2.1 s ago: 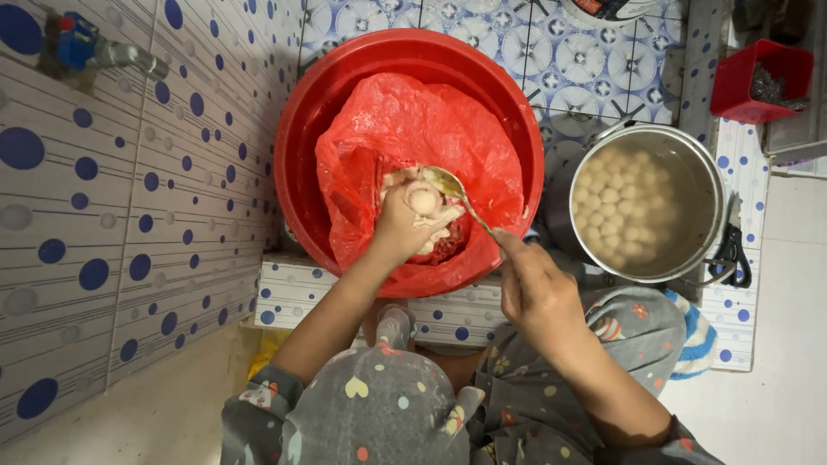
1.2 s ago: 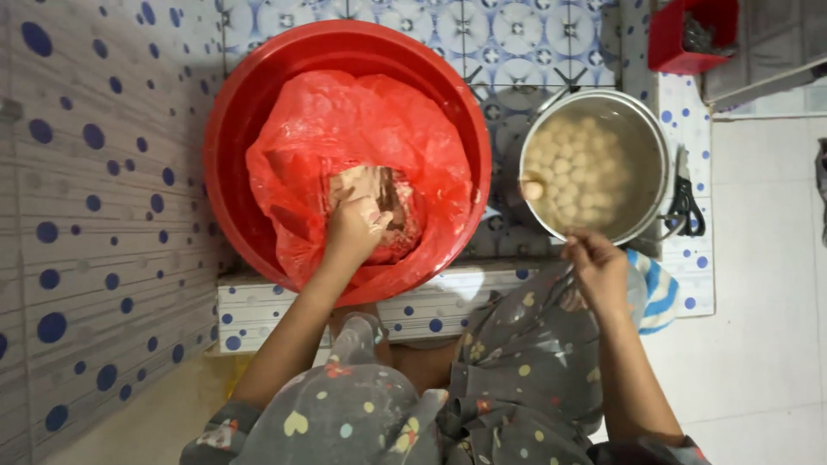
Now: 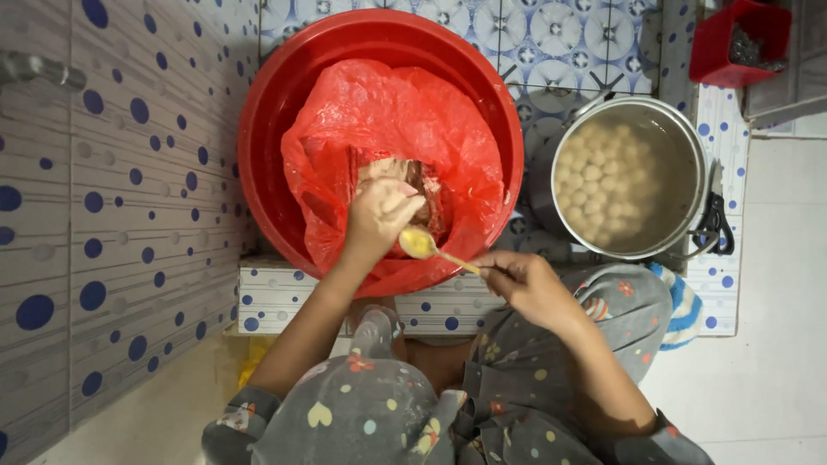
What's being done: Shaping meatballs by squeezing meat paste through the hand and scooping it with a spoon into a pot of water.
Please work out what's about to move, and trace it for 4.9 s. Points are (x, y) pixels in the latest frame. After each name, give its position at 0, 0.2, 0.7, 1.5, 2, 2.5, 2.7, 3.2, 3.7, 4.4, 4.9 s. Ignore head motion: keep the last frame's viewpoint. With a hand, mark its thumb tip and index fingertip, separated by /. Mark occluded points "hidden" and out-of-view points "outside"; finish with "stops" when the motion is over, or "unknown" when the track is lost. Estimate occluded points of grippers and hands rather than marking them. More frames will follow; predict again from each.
gold metal spoon: (443, 254) (468, 232) (479, 211) (480, 213) (480, 213) (481, 214) (487, 208) (440, 202) (437, 234) (626, 226) (450, 265)
handful of meat paste: (394, 204) (379, 201) (392, 203) (400, 202) (396, 204) (392, 202) (399, 203) (407, 216) (406, 216) (405, 216) (427, 234)
pale meatball: hidden hidden hidden hidden hidden hidden hidden (397, 203) (416, 218) hidden hidden
left hand: (427, 202)/(414, 189) (408, 200)/(390, 198) (418, 196)/(408, 202) (432, 201)/(421, 181) (416, 201)/(411, 207) (430, 207)/(404, 207) (415, 200)/(415, 192) (435, 219)/(417, 196) (415, 231)/(410, 222) (423, 218)/(414, 219) (444, 237)/(446, 220)
right hand: (483, 274)/(472, 269) (503, 258)/(490, 249) (512, 244)/(505, 235) (513, 247)/(504, 238) (514, 246)/(505, 239) (514, 248)/(506, 239) (521, 247)/(512, 235) (483, 246)/(470, 231) (472, 262)/(461, 258) (636, 260)/(636, 249) (483, 284)/(472, 280)

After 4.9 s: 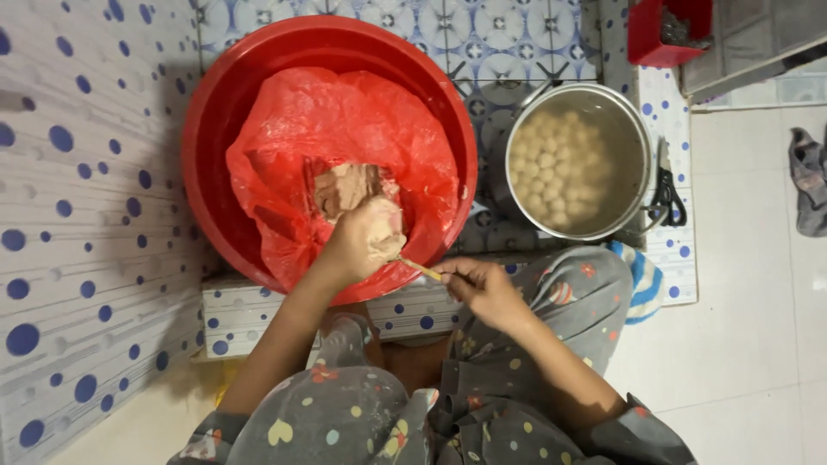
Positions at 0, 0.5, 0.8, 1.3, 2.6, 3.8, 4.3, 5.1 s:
gold metal spoon: (411, 264) (407, 245) (430, 221) (435, 213) (434, 206) (531, 173) (582, 128) (613, 114)
handful of meat paste: (382, 235) (338, 199) (336, 213) (354, 222) (349, 206) (366, 220) (367, 222) (361, 217)
left hand: (400, 237)/(399, 220) (347, 177)/(342, 180) (368, 205)/(347, 215) (386, 224)/(378, 209) (381, 217)/(366, 188) (380, 225)/(373, 223) (384, 225)/(371, 228) (377, 213)/(368, 223)
right hand: (446, 278)/(435, 276) (446, 265)/(435, 256) (467, 248)/(458, 240) (475, 244)/(465, 237) (470, 242)/(460, 232) (554, 207)/(549, 220) (593, 150)/(588, 144) (621, 153)/(619, 140)

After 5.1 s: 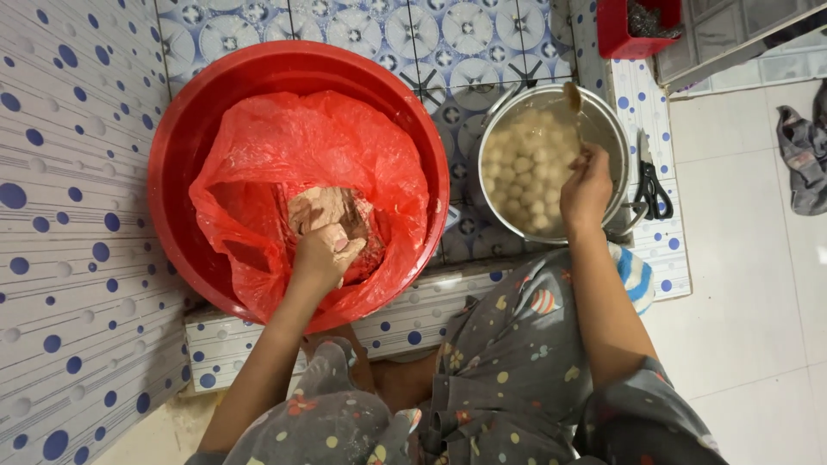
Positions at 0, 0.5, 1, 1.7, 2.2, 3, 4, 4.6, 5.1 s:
gold metal spoon: (578, 121) (566, 150) (375, 261) (361, 253) (349, 264) (414, 223) (409, 224) stops
handful of meat paste: (336, 242) (330, 236) (328, 244) (314, 235) (331, 239) (328, 240) (328, 238) (326, 239) (321, 234)
left hand: (353, 236)/(343, 247) (358, 235)/(334, 247) (334, 204)/(315, 211) (290, 212)/(307, 209) (303, 214)/(324, 225) (361, 240)/(341, 245) (319, 205)/(351, 239) (332, 235)/(331, 220) (361, 236)/(332, 247)
right hand: (589, 159)/(587, 146) (573, 191)/(569, 173) (402, 289)/(388, 281) (402, 295)/(381, 270) (394, 287)/(371, 269) (441, 256)/(430, 241) (435, 258)/(425, 242) stops

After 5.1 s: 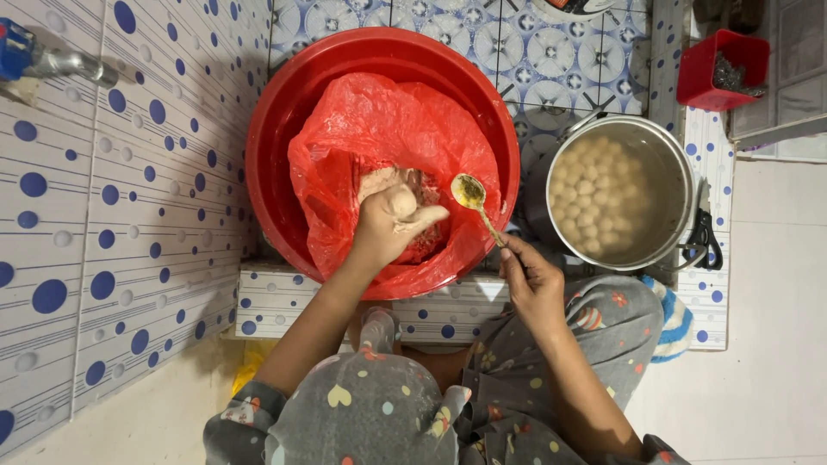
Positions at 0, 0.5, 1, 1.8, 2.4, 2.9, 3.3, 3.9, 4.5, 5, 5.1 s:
gold metal spoon: (483, 216) (484, 216) (474, 211) (470, 204) (446, 223) (545, 219) (656, 194) (655, 184) (652, 176) stops
handful of meat paste: (404, 205) (400, 205) (411, 204) (417, 210) (415, 222) hidden hidden hidden hidden hidden hidden
pale meatball: hidden hidden hidden hidden (412, 207) (528, 194) hidden hidden hidden hidden hidden
left hand: (441, 215)/(412, 220) (428, 210)/(411, 224) (445, 220)/(430, 190) (447, 215)/(437, 208) (435, 218)/(430, 219) (423, 229)/(410, 223) (411, 237)/(408, 223) (429, 232)/(426, 212) (441, 224)/(435, 214) (429, 218)/(426, 217) (426, 218)/(419, 218)
right hand: (505, 251)/(497, 234) (504, 252)/(497, 235) (505, 254)/(493, 233) (505, 247)/(492, 226) (480, 264)/(462, 242) (569, 255)/(558, 254) (658, 219)/(657, 208) (657, 215)/(656, 207) (648, 214)/(648, 199) (646, 208)/(647, 197) (652, 207)/(651, 197)

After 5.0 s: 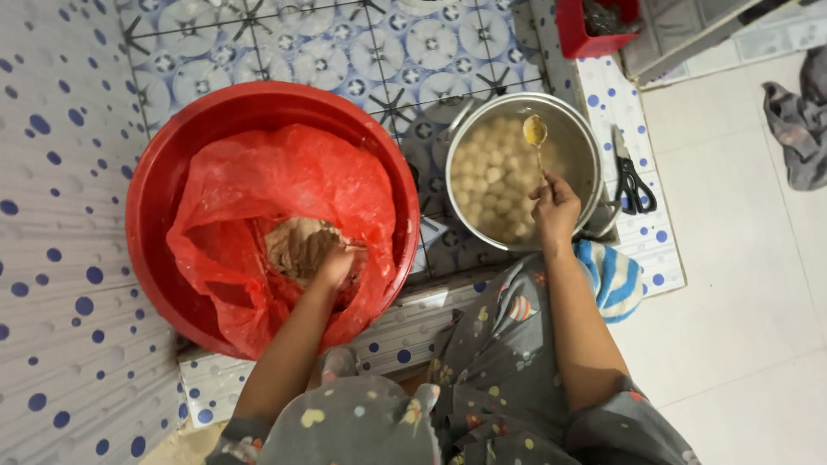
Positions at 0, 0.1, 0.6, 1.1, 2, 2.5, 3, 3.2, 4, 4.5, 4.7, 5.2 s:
gold metal spoon: (538, 151) (543, 149) (552, 155) (566, 159) (465, 207) (445, 211) (447, 198) (446, 202) (426, 209) (324, 253) (315, 263) (377, 261)
handful of meat paste: hidden hidden (335, 247) (233, 258) (276, 277) (309, 272) (291, 233) (306, 247) (293, 264) (323, 272) (318, 277) (307, 261)
pale meatball: hidden hidden hidden hidden hidden hidden hidden hidden hidden (300, 255) (293, 257) (351, 248)
left hand: (363, 250)/(361, 250) (361, 250)/(355, 252) (364, 274)/(351, 256) (235, 232)/(251, 213) (184, 217)/(251, 272) (325, 240)/(301, 251) (329, 216)/(306, 208) (325, 223)/(314, 234) (317, 241)/(311, 238) (336, 251)/(313, 248) (334, 244)/(318, 249) (334, 252)/(317, 247)
right hand: (547, 184)/(545, 173) (552, 182)/(549, 171) (559, 188)/(556, 177) (566, 186)/(563, 176) (478, 241)/(470, 237) (464, 245)/(457, 228) (467, 235)/(460, 217) (465, 237)/(458, 220) (452, 244)/(443, 227) (388, 285)/(354, 270) (374, 293)/(344, 279) (419, 283)/(410, 273)

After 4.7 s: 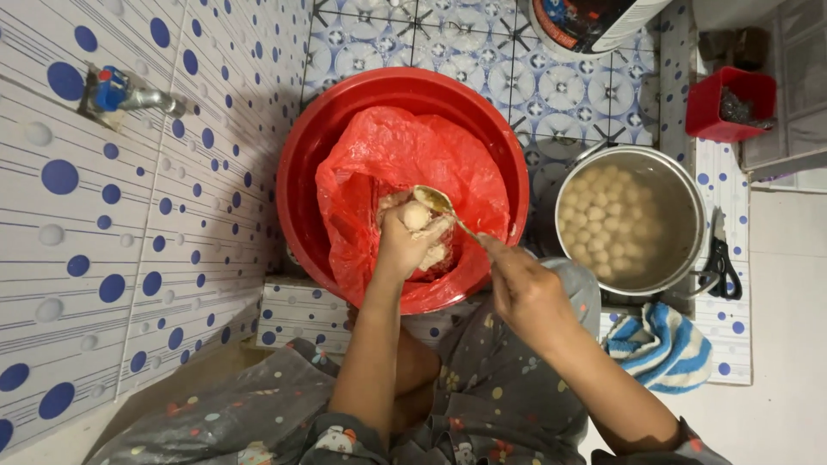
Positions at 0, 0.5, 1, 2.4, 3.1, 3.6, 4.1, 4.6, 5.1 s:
gold metal spoon: (456, 218) (483, 244) (654, 255) (482, 233) (486, 229) (483, 231) (484, 232) (489, 228) (459, 223)
handful of meat paste: (430, 240) (414, 228) (423, 234) (402, 228) (410, 226) (412, 228) (415, 225) (414, 230) (428, 246)
pale meatball: (416, 216) (464, 226) hidden hidden hidden hidden hidden hidden hidden
left hand: (455, 216)/(438, 217) (440, 228)/(427, 219) (442, 225)/(427, 219) (432, 210)/(410, 217) (431, 217)/(423, 213) (438, 222)/(418, 213) (443, 221)/(424, 200) (426, 218)/(429, 217) (451, 225)/(432, 219)
right hand: (494, 260)/(477, 238) (516, 275)/(507, 265) (657, 278)/(658, 267) (505, 262)/(497, 251) (505, 258)/(499, 246) (502, 259)/(495, 248) (503, 260)/(496, 249) (512, 260)/(505, 248) (499, 263)/(484, 246)

